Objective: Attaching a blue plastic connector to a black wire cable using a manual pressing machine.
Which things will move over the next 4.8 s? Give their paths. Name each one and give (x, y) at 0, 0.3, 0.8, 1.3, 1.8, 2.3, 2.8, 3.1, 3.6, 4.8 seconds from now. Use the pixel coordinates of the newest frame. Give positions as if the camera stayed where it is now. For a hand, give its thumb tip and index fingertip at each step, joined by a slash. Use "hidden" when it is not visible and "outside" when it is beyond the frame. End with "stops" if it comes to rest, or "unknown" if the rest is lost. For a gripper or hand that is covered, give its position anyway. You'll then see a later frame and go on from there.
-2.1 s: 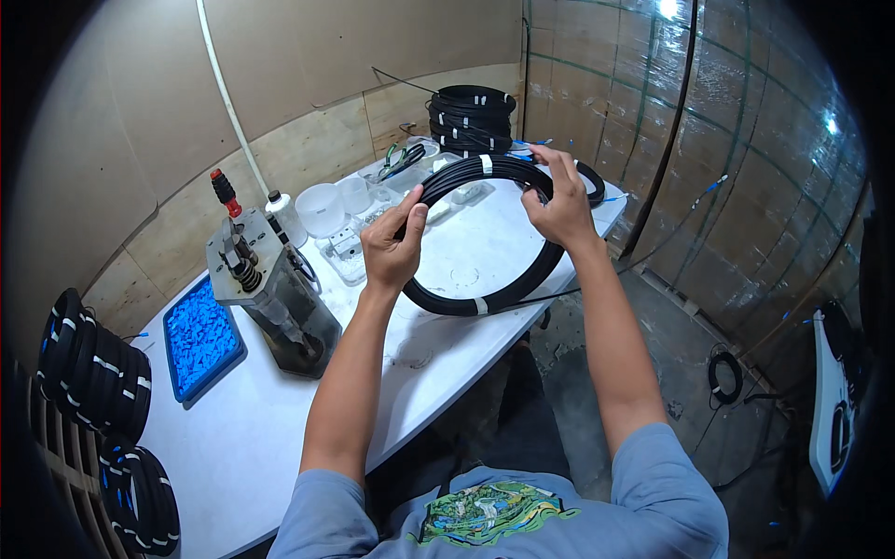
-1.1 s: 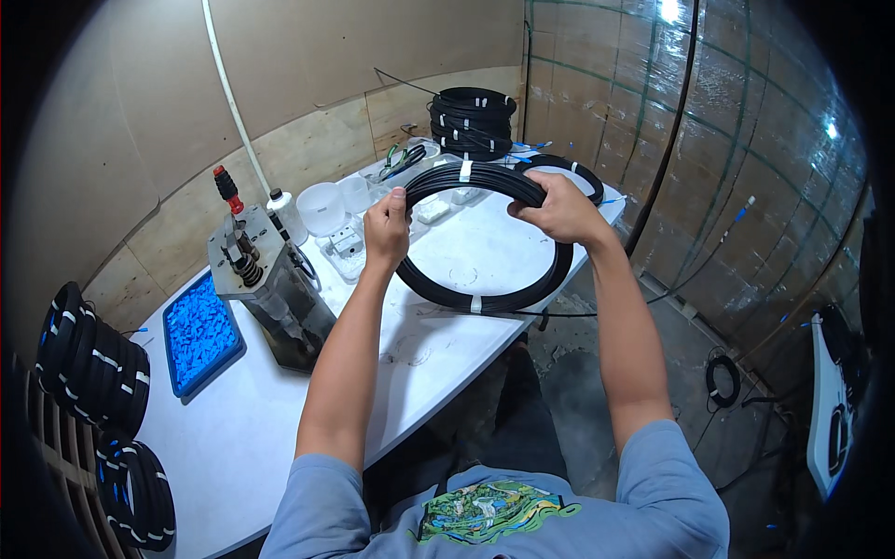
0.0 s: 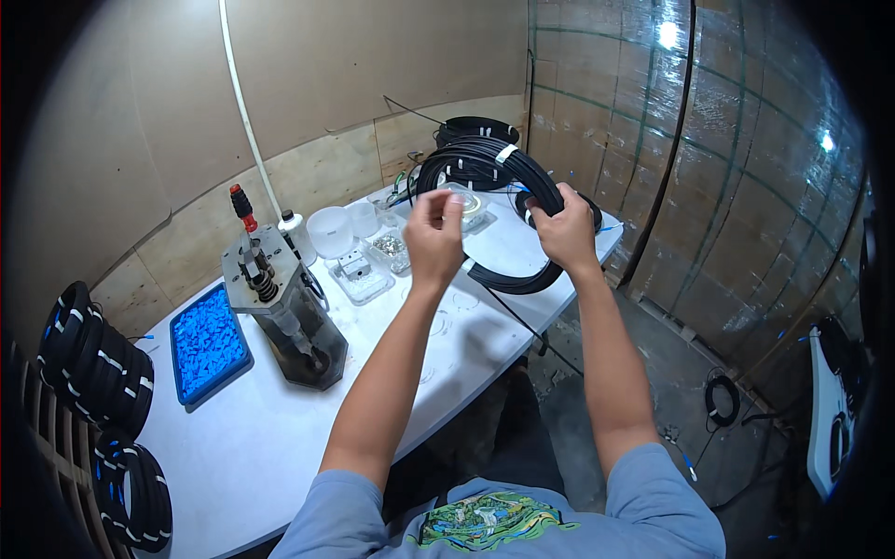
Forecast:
black cable coil with blue connector: (492, 214) (485, 214) (500, 191) (498, 182) (498, 213) (514, 218) (490, 209) (485, 240) (483, 272) (481, 293)
left hand: (451, 195)/(444, 193) (489, 198)/(484, 197) (435, 189)/(410, 179) (426, 196)/(421, 214) (434, 211)/(429, 218) (449, 202)/(440, 210) (426, 190)/(414, 210) (431, 214)/(422, 230) (436, 257)/(429, 271) (428, 299)/(415, 288)
right hand: (528, 206)/(538, 205) (530, 208)/(539, 205) (553, 201)/(557, 215) (565, 210)/(568, 221) (544, 166)/(582, 124) (539, 166)/(538, 139) (562, 194)/(577, 170) (546, 233)/(559, 210) (538, 264)/(552, 246) (532, 286)/(545, 274)

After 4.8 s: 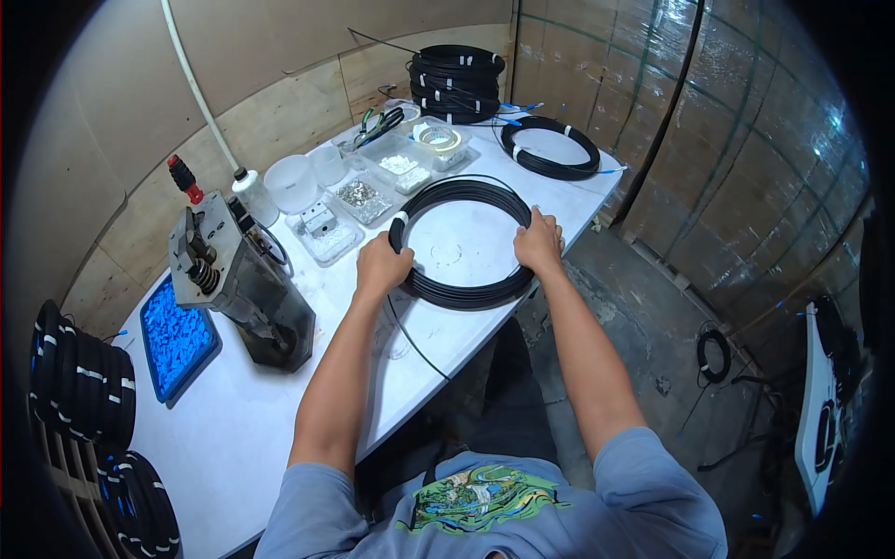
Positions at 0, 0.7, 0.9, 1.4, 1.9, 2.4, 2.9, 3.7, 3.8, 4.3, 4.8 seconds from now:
left hand: (404, 252)/(388, 239) (404, 256)/(390, 256) (404, 254)/(391, 254) (398, 251)/(385, 253) (399, 249)/(387, 250) (405, 254)/(396, 262) (360, 296)/(364, 299) (373, 297)/(378, 313) (373, 295)/(379, 311) (381, 296)/(384, 311) (383, 298)/(388, 312)
right hand: (521, 232)/(536, 218) (423, 209)/(423, 194) (394, 235)/(389, 227) (504, 214)/(504, 192) (484, 192)/(498, 184) (391, 236)/(393, 235) (368, 275)/(362, 269) (422, 276)/(435, 263) (411, 272)/(420, 255) (407, 273)/(411, 243) (413, 269)/(417, 241)

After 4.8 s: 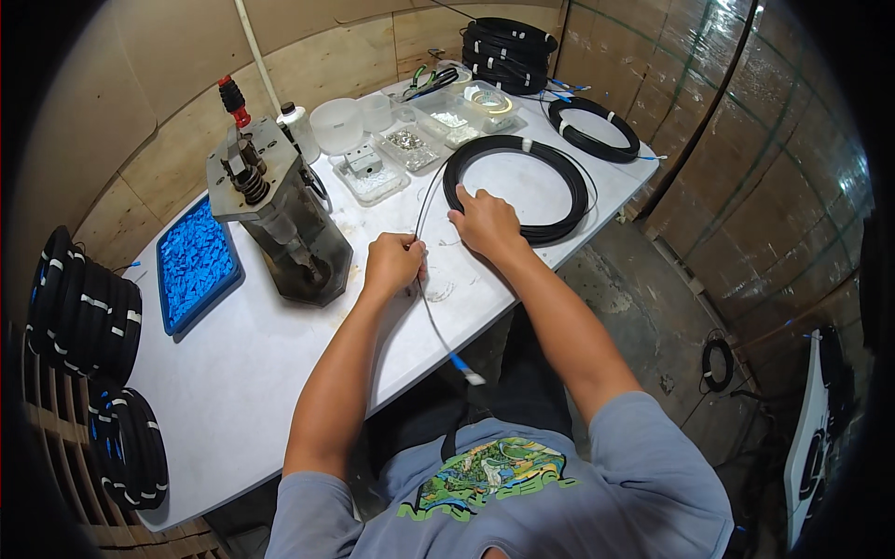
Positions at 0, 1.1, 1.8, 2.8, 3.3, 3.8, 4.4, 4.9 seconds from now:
black cable coil with blue connector: (515, 190) (516, 193) (511, 195) (488, 198) stops
left hand: (419, 245)/(422, 260) (418, 249)/(419, 258) (409, 248)/(408, 249) (316, 289)/(318, 286) (303, 288)/(304, 285) stops
right hand: (452, 221)/(458, 194) (451, 219)/(467, 207) (414, 245)/(399, 231) (342, 281)/(332, 268) (346, 260)/(338, 253) (355, 255)/(337, 254) stops

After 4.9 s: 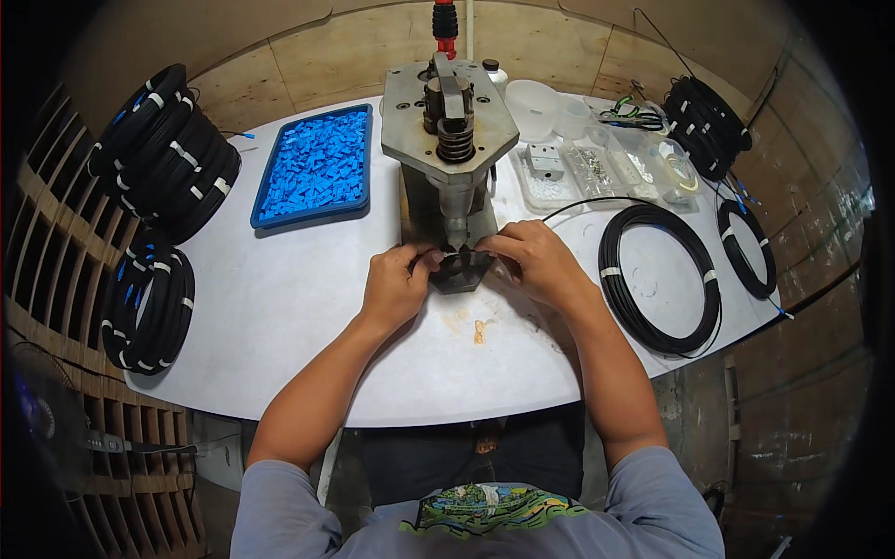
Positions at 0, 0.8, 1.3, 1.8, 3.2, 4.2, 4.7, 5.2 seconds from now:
right hand: (509, 262)/(485, 249) (510, 265)/(486, 250) (511, 264)/(485, 249) (508, 267)/(486, 252) (499, 265)/(485, 250) (488, 259)/(485, 249) stops

